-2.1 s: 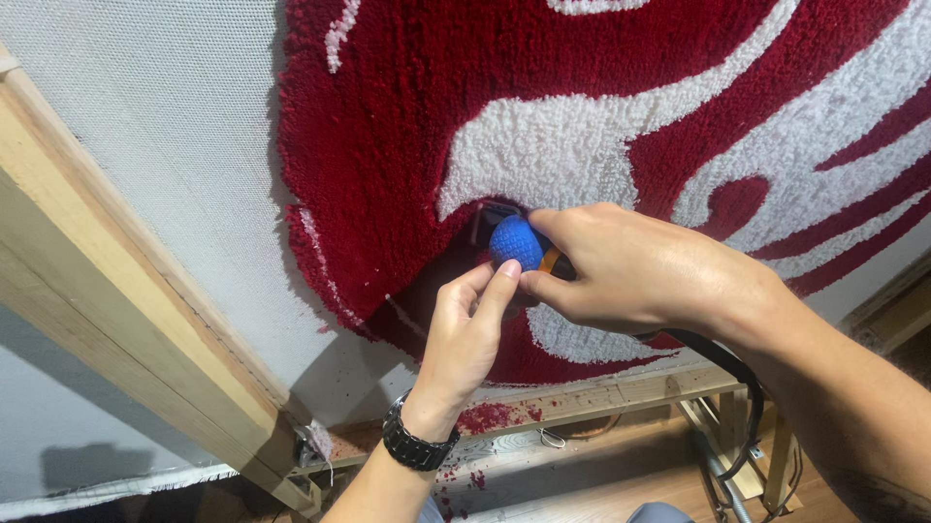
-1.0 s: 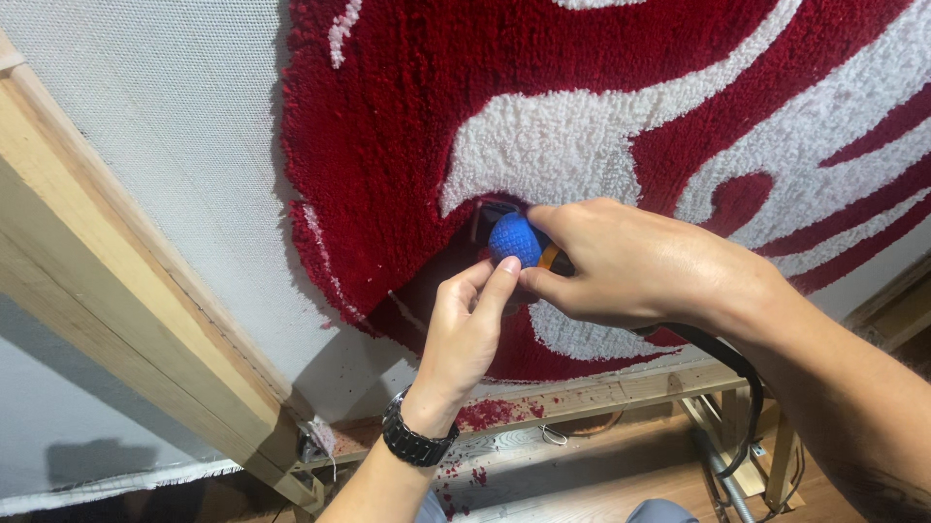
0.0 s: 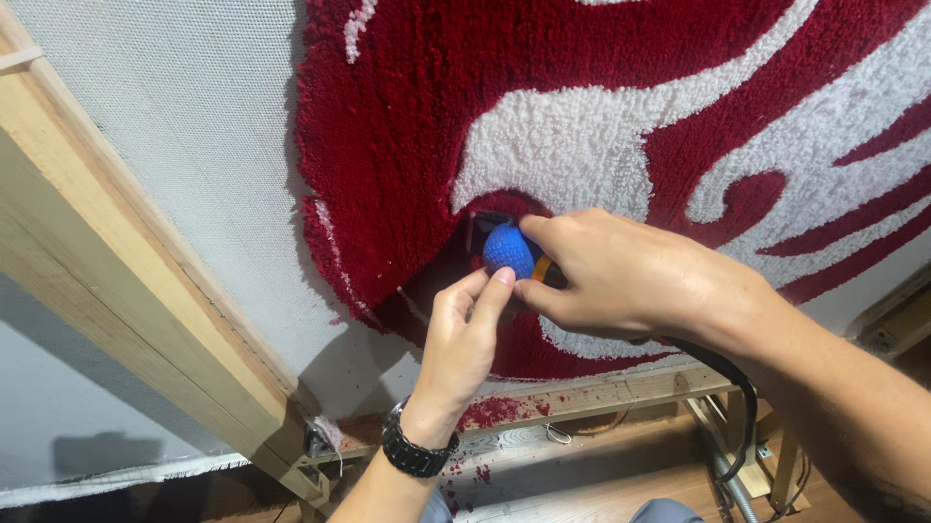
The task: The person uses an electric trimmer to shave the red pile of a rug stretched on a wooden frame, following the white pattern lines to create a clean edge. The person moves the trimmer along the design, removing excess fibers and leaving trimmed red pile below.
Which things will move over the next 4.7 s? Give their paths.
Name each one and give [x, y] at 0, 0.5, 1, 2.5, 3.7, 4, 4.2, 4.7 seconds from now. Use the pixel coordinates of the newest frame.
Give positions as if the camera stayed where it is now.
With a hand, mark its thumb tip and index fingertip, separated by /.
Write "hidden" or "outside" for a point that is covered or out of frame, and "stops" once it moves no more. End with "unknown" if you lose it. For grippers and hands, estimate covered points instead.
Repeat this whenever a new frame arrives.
electric trimmer with blue grip: [524, 259] [509, 310] [463, 309] [456, 290] [471, 278] [480, 278] [471, 285] [460, 288]
left hand: [507, 275]/[531, 290] [497, 294]/[498, 281] [492, 331]/[449, 266] [482, 315]/[446, 260] [496, 303]/[457, 250] [508, 301]/[470, 250] [497, 311]/[458, 259] [485, 311]/[448, 263]
right hand: [521, 287]/[538, 271] [497, 330]/[491, 276] [463, 318]/[453, 319] [453, 294]/[446, 311] [469, 281]/[463, 300] [479, 281]/[475, 300] [468, 292]/[459, 306] [456, 293]/[448, 308]

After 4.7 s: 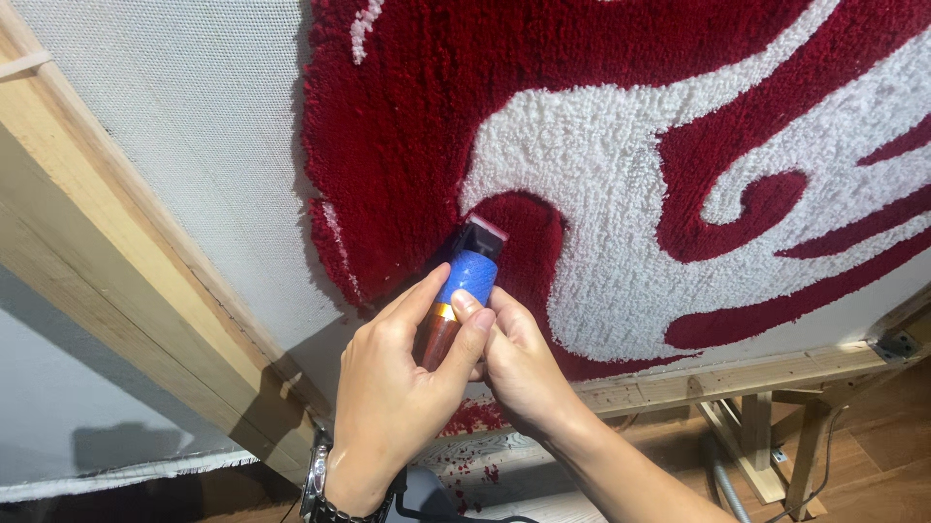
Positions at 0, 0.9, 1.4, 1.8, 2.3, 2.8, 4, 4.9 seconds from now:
electric trimmer with blue grip: [461, 292] [469, 282] [477, 280] [489, 281] [460, 290] [472, 281] [489, 275] [576, 305]
left hand: [485, 317]/[448, 266] [494, 307]/[458, 255] [502, 304]/[464, 254] [514, 307]/[477, 254] [484, 318]/[447, 265] [496, 305]/[457, 254] [518, 300]/[477, 248] [516, 273]/[498, 243]
right hand: [457, 297]/[449, 312] [466, 286]/[458, 303] [473, 285]/[467, 300] [486, 285]/[481, 303] [459, 296]/[446, 307] [467, 285]/[461, 300] [487, 279]/[482, 298] [553, 328]/[583, 292]

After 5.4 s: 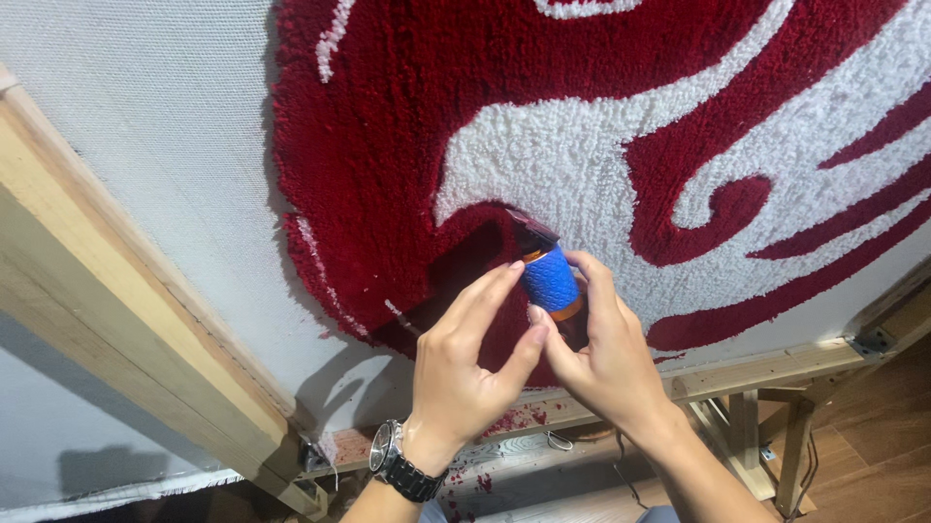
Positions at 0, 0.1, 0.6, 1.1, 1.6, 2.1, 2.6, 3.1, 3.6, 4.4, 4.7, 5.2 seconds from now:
electric trimmer with blue grip: [551, 285] [547, 283] [537, 276] [527, 272] [525, 282] [529, 272] [522, 272] [517, 274] [508, 277] [522, 271] [519, 269] [529, 272]
left hand: [539, 326]/[520, 265] [540, 330]/[518, 265] [530, 326]/[501, 256] [520, 323]/[488, 257] [510, 323]/[477, 270] [523, 320]/[488, 255] [514, 319]/[479, 256] [509, 321]/[471, 262] [501, 323]/[465, 269] [516, 320]/[478, 254] [512, 319]/[473, 257] [522, 323]/[483, 259]
right hand: [536, 316]/[561, 259] [532, 313]/[557, 260] [521, 305]/[552, 251] [515, 303]/[542, 244] [523, 320]/[536, 254] [526, 307]/[544, 246] [517, 307]/[536, 243] [518, 310]/[529, 245] [514, 311]/[518, 250] [520, 307]/[533, 240] [517, 308]/[530, 240] [526, 311]/[539, 243]

